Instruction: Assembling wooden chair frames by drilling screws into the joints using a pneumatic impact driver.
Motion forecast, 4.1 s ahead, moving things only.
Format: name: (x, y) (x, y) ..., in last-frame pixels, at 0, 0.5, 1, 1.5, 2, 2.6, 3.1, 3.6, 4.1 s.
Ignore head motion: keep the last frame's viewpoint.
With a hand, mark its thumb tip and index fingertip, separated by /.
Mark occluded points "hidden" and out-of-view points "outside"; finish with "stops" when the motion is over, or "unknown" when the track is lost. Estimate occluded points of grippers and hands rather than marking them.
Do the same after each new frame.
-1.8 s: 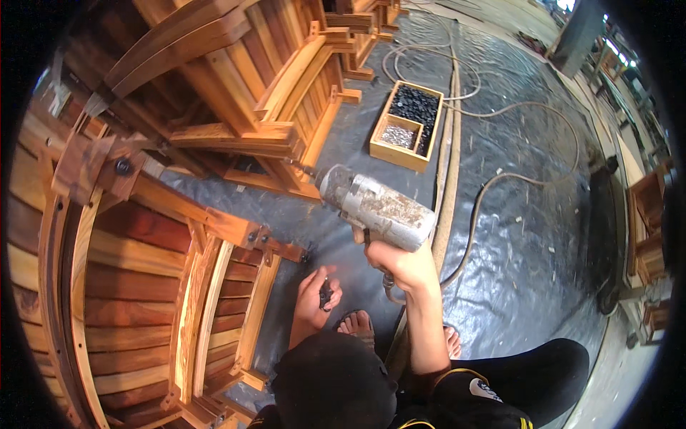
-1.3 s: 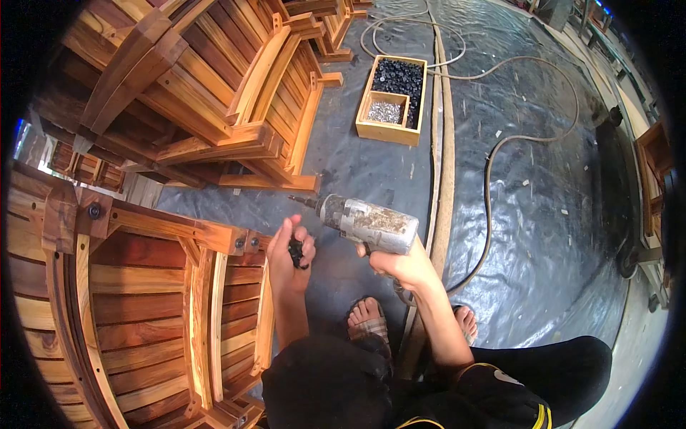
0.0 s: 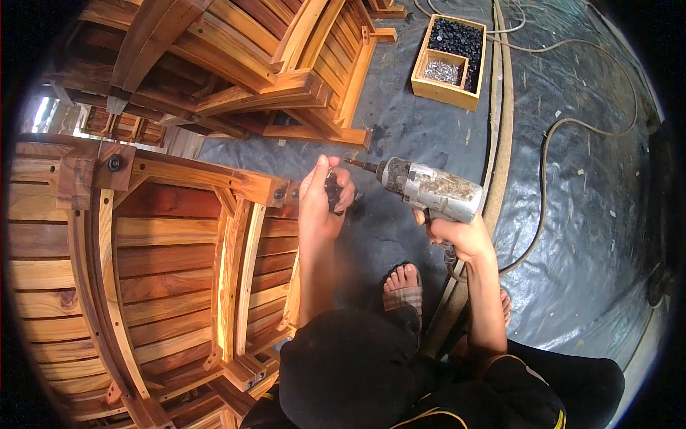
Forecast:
right hand: (433, 228)/(420, 202) (425, 233)/(412, 202) stops

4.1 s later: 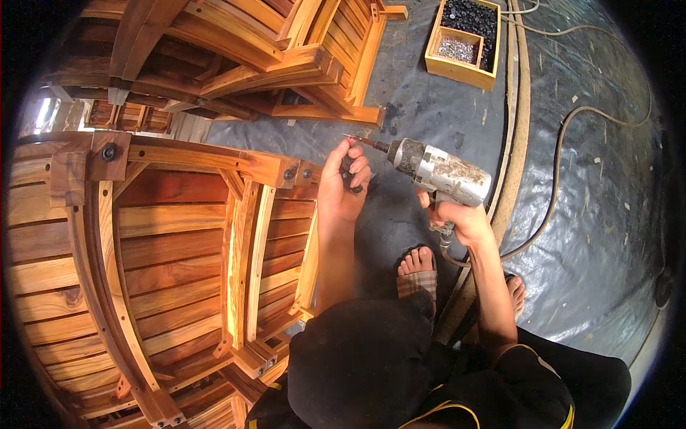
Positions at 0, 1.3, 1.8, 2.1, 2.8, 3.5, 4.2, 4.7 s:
silver pneumatic impact driver: (442, 174) (445, 172) (444, 173) (437, 178) (450, 184) (374, 163) (313, 106) (281, 97)
handful of black plastic foot caps: (348, 175) (349, 174) (349, 174) (341, 174) (346, 188) (195, 222) (149, 217) (146, 214)
left hand: (338, 140)/(349, 142) (334, 141)/(352, 140) (331, 139)/(350, 139) (317, 135)/(337, 132) (326, 140)/(342, 139) (140, 172)/(162, 130) (89, 174)/(90, 126) (89, 171)/(89, 128)
right hand: (440, 214)/(427, 187) (438, 209)/(426, 181) (438, 210)/(425, 181) (439, 217)/(424, 188) (440, 221)/(431, 199) (370, 223)/(350, 188) (324, 175)/(295, 157) (310, 198)/(272, 167)

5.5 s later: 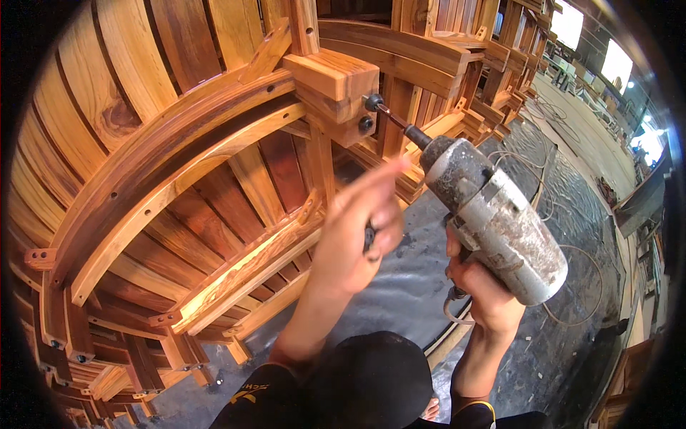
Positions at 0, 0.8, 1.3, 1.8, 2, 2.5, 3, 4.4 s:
silver pneumatic impact driver: (494, 220) (488, 222) (472, 218) (481, 212) (483, 212) (481, 212) (517, 213) (484, 257)
handful of black plastic foot caps: (369, 237) (370, 318) (368, 318) (365, 319) (367, 321) (360, 316) (374, 302) (405, 300)
black plastic foot cap with screw: (374, 102) (359, 100) (349, 98) (352, 94) (354, 96) (350, 95) hidden hidden
left hand: (383, 186)/(403, 174) (377, 306)/(389, 307) (375, 311)/(389, 310) (372, 308)/(389, 307) (376, 308)/(390, 307) (369, 296)/(375, 303) (387, 284)/(394, 290) (415, 273)/(416, 283)
right hand: (457, 266)/(460, 250) (451, 280)/(464, 258) (438, 277)/(454, 245) (446, 266)/(455, 245) (448, 265)/(457, 244) (449, 270)/(458, 246) (492, 247)/(496, 220) (476, 267)/(475, 258)

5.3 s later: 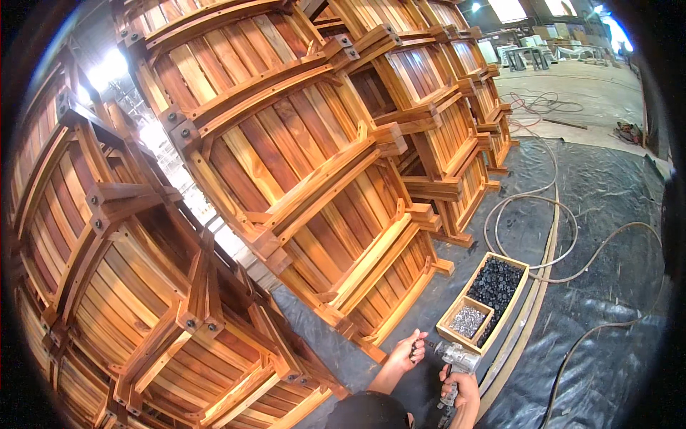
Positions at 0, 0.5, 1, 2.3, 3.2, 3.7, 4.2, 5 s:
silver pneumatic impact driver: (458, 359) (458, 364) (451, 363) (447, 368) (443, 367) (442, 368) (438, 369) (425, 373)
handful of black plastic foot caps: (413, 352) (412, 351) (408, 353) (393, 374) (392, 375) (390, 364) (392, 363) (383, 374)
left hand: (416, 329)/(425, 334) (420, 332)/(427, 339) (414, 333)/(420, 341) (397, 359)/(404, 358) (400, 362)/(399, 363) (390, 342)/(400, 347) (395, 341)/(401, 347) (386, 354)/(391, 359)
right hand: (449, 380)/(448, 370) (449, 384)/(447, 374) (444, 382)/(441, 371) (439, 389)/(438, 378) (434, 388)/(432, 379) (433, 389)/(430, 378) (429, 389)/(427, 379) (418, 393)/(416, 384)

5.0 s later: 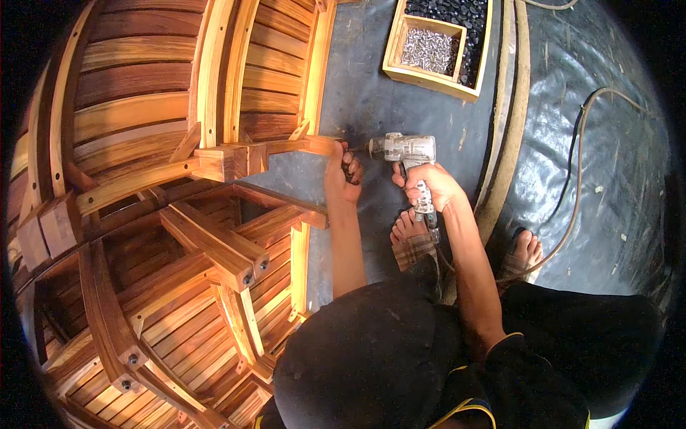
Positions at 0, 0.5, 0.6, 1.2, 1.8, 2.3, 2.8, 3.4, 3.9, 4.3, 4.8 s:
left hand: (333, 143)/(344, 145) (343, 150)/(354, 151) (342, 153)/(351, 153) (345, 158)/(347, 158) (342, 157)/(342, 150) stops
right hand: (412, 184)/(401, 171) (403, 185)/(395, 174) (402, 186)/(394, 175) (392, 178)/(387, 170) stops

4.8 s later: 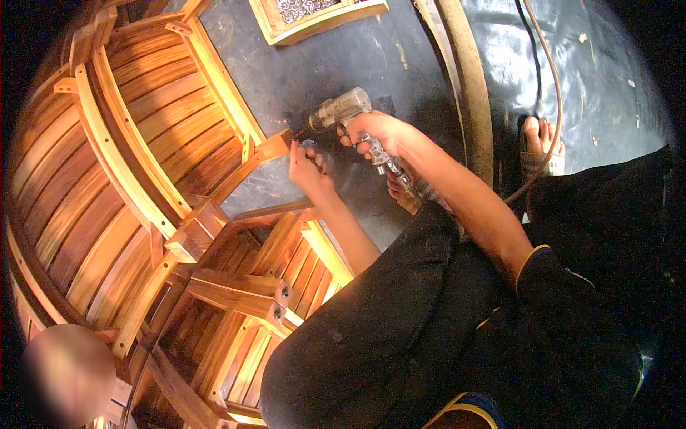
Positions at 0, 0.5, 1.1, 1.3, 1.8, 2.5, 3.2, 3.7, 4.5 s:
silver pneumatic impact driver: (342, 109) (342, 109) (341, 108) (343, 109) (344, 114) (342, 115) (341, 115) (340, 115) (341, 54)
handful of black plastic foot caps: (316, 160) (316, 160) (316, 161) (315, 163) (324, 200) (324, 199) (325, 198) (326, 197) (338, 173)
left hand: (300, 147)/(294, 140) (301, 147)/(295, 139) (300, 146)/(294, 138) (301, 149)/(296, 140) (305, 177)/(308, 166) (308, 182)/(307, 168) (309, 182)/(305, 166) (307, 181)/(303, 166) (319, 158)/(322, 145)
right hand: (353, 138)/(344, 133) (352, 136)/(345, 132) (352, 136)/(344, 131) (353, 137)/(345, 131) (353, 143)/(346, 137) (351, 143)/(344, 137) (350, 144)/(341, 138) (348, 143)/(341, 136) (362, 96)/(345, 81)

